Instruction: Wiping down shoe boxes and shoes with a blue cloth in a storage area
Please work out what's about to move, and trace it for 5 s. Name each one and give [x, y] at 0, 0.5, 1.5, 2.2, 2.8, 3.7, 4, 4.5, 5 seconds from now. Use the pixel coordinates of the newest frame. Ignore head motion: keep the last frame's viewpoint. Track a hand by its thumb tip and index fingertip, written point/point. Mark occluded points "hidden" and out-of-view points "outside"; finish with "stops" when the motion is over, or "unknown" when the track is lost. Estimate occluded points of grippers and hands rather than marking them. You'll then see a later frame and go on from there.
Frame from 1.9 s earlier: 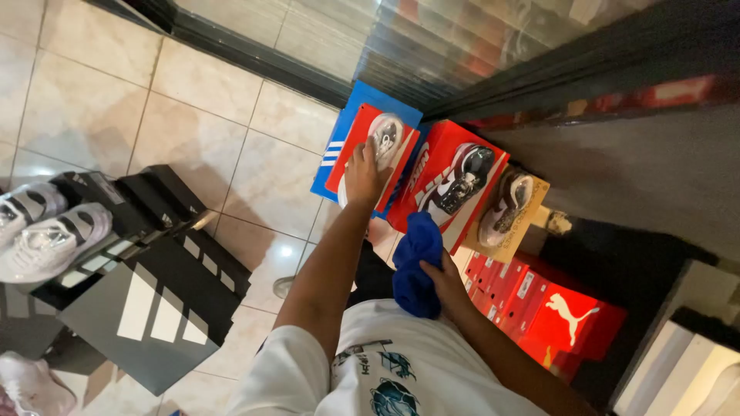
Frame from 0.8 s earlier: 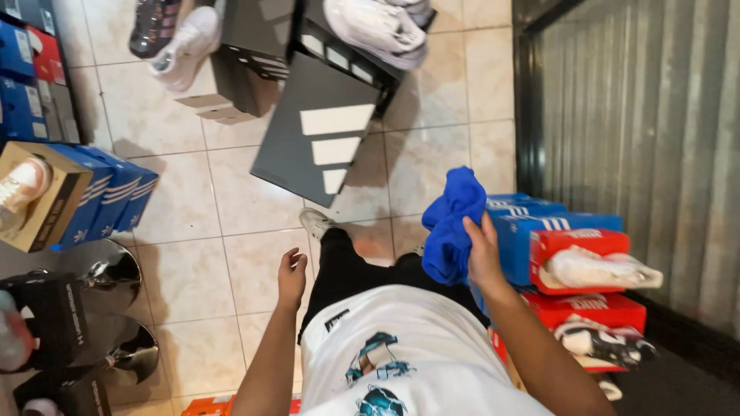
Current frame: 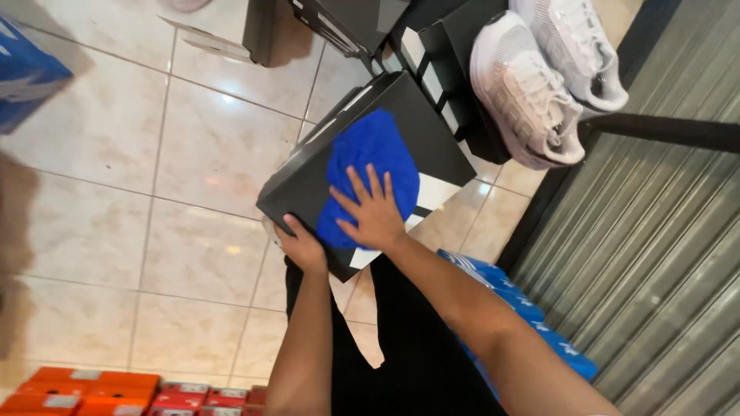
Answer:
blue cloth: [370, 173] [357, 106] [396, 86] [469, 169] [348, 273] [252, 203] [312, 106] [324, 106] [273, 172]
black Adidas shoe box: [368, 176] [365, 174] [363, 179] [383, 157] [383, 171] [336, 150] [306, 137] [315, 131] [325, 134]
left hand: [289, 214]/[274, 215] [322, 202]/[289, 212] [310, 210]/[290, 214] [306, 200]/[289, 203] [307, 200]/[282, 203] [227, 212]/[252, 190] [214, 212]/[187, 182] [213, 216]/[195, 185] [212, 231]/[190, 200]
right hand: [339, 224]/[331, 191] [322, 131]/[335, 123] [386, 83]/[388, 68] [474, 166]/[467, 164] [353, 272]/[342, 270] [244, 197]/[251, 170] [314, 101]/[318, 74] [310, 134]/[309, 88] [278, 215]/[258, 186]

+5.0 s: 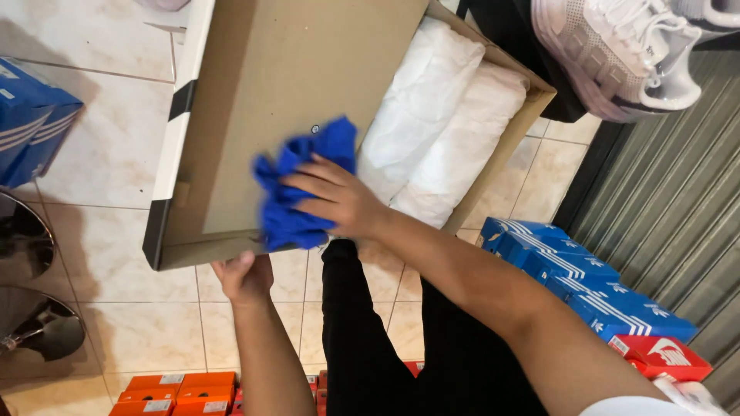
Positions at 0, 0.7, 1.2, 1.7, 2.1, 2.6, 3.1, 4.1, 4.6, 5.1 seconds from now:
blue cloth: [303, 185] [481, 226] [452, 260] [480, 334] [514, 267] [511, 222] [507, 214] [530, 220] [409, 118] [414, 70]
black Adidas shoe box: [353, 127] [433, 138] [420, 172] [525, 252] [560, 210] [540, 184] [543, 198] [542, 192] stops
black Adidas shoe box: hidden hidden hidden [381, 126] [381, 126] [381, 126] [381, 126] [381, 126] [393, 129] [397, 134]
left hand: [251, 255]/[221, 226] [383, 184]/[345, 143] [398, 215]/[371, 164] [508, 272]/[519, 209] [550, 196]/[551, 171] [524, 163]/[526, 143] [529, 176]/[535, 158] [521, 206]/[520, 218] [322, 154]/[310, 151] [328, 154]/[314, 144]
right hand: [319, 235]/[289, 203] [476, 196]/[479, 178] [443, 233]/[444, 208] [490, 307]/[492, 286] [535, 242]/[525, 241] [530, 211]/[522, 214] [521, 213]/[523, 225] [515, 238]/[547, 216] [398, 134]/[413, 97] [395, 73]/[424, 38]

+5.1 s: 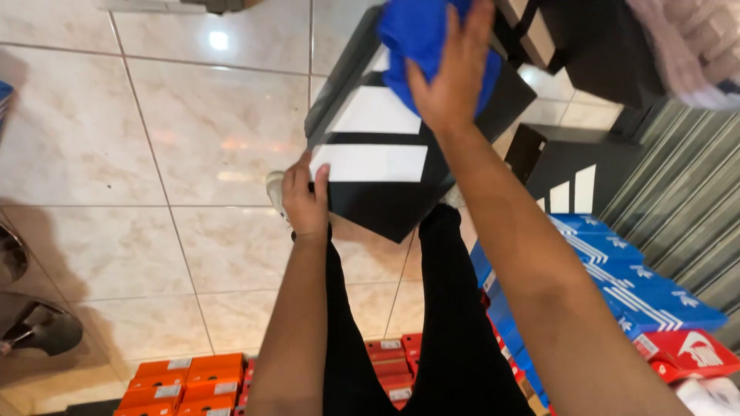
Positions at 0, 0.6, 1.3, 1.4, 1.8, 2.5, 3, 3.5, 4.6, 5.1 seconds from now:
blue cloth: [434, 52] [487, 91] [414, 228] [394, 241] [330, 222] [258, 197] [402, 30] [421, 36] [509, 210] hidden
black Adidas shoe box: [410, 133] [400, 123] [400, 128] [406, 131] [409, 138] [415, 124] [411, 130] [405, 160] [392, 144] [405, 143]
left hand: [326, 167]/[308, 154] [324, 167]/[311, 157] [320, 165]/[306, 154] [321, 164]/[307, 154] [325, 170]/[310, 156] [243, 200]/[237, 191] [412, 5]/[409, 15] [456, 35]/[445, 28] [409, 223]/[419, 182] [356, 151]/[320, 128]
right hand: [407, 54]/[450, 8] [471, 115]/[511, 81] [421, 214]/[426, 208] [408, 220]/[409, 213] [337, 213]/[333, 209] [418, 193]/[482, 163] [439, 175]/[476, 146] [435, 203]/[465, 173] [489, 174]/[512, 153] unknown

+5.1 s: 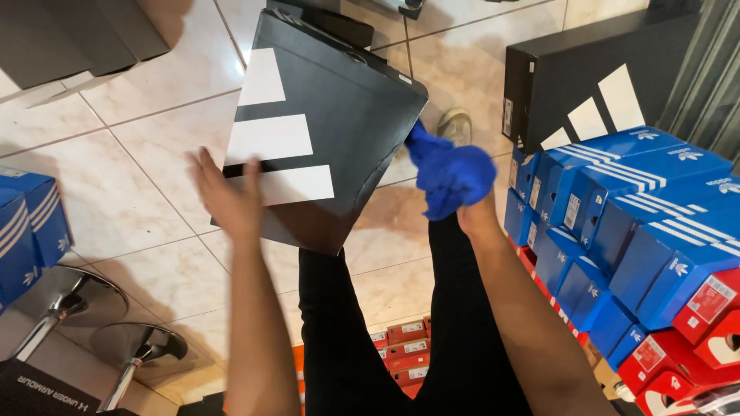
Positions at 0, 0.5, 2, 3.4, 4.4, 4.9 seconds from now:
blue cloth: hidden hidden [470, 135] [387, 205] [545, 181] [564, 173]
black Adidas shoe box: [318, 133] [344, 172] [375, 194] [323, 139] [582, 103] [634, 111]
left hand: [265, 159]/[217, 150] [361, 331]/[350, 313] [461, 329]/[456, 312] [273, 171]/[256, 157] [557, 88]/[537, 62] [607, 88]/[586, 67]

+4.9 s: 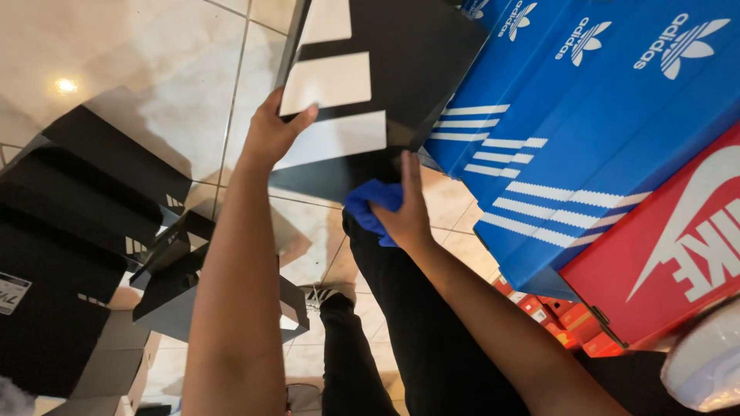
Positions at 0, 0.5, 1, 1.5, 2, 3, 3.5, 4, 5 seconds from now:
blue cloth: [373, 208] [377, 173] [289, 267] [193, 296] [145, 320] [243, 304] [279, 245] [293, 314] [187, 285]
black Adidas shoe box: [370, 87] [389, 65] [354, 73] stops
black Adidas shoe box: [179, 306] [179, 306] [179, 306] [233, 276] [212, 309] [222, 280] [233, 271] [234, 270] [221, 271]
left hand: [319, 106]/[297, 90] [335, 66]/[308, 50] [228, 310]/[222, 301] [258, 320]/[231, 330] [234, 345]/[220, 345] [249, 328]/[239, 338] stops
right hand: [373, 196]/[410, 147] [372, 175]/[396, 123] [294, 277]/[273, 247] [216, 312]/[171, 311] [169, 321]/[145, 326] [273, 321]/[257, 327] [264, 245]/[273, 232] [278, 317]/[280, 315] [204, 288]/[172, 283]

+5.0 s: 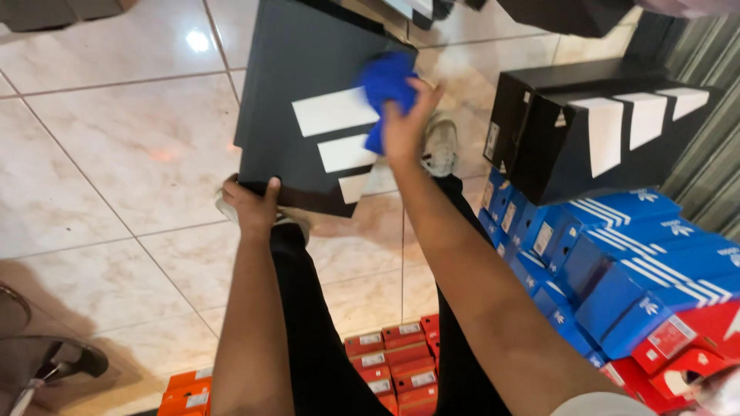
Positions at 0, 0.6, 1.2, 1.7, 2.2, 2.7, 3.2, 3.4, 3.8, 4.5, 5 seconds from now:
blue cloth: [388, 92] [332, 143] [230, 93] [273, 65] [235, 215] [321, 215] [427, 178] [412, 153] [398, 222] [545, 268] [617, 246]
black Adidas shoe box: [318, 110] [329, 130] [173, 122] [135, 118] [146, 129] [229, 123] [330, 102] [327, 104] [367, 153] [665, 199] [713, 201]
left hand: [277, 183]/[237, 177] [294, 257]/[272, 213] [116, 216]/[95, 179] [103, 221]/[75, 185] [86, 212]/[52, 176] [206, 241]/[156, 199] [322, 136]/[281, 109] [302, 133]/[247, 100] [332, 171]/[292, 123] [625, 186]/[630, 123] [676, 163]/[681, 119]
right hand: [380, 112]/[398, 76] [306, 149]/[343, 100] [231, 103]/[250, 72] [257, 69]/[283, 52] [232, 211]/[234, 196] [319, 220]/[312, 201] [403, 160]/[410, 157] [393, 123]/[402, 106] [381, 203]/[384, 180] [564, 244]/[557, 234] [619, 238]/[637, 244]

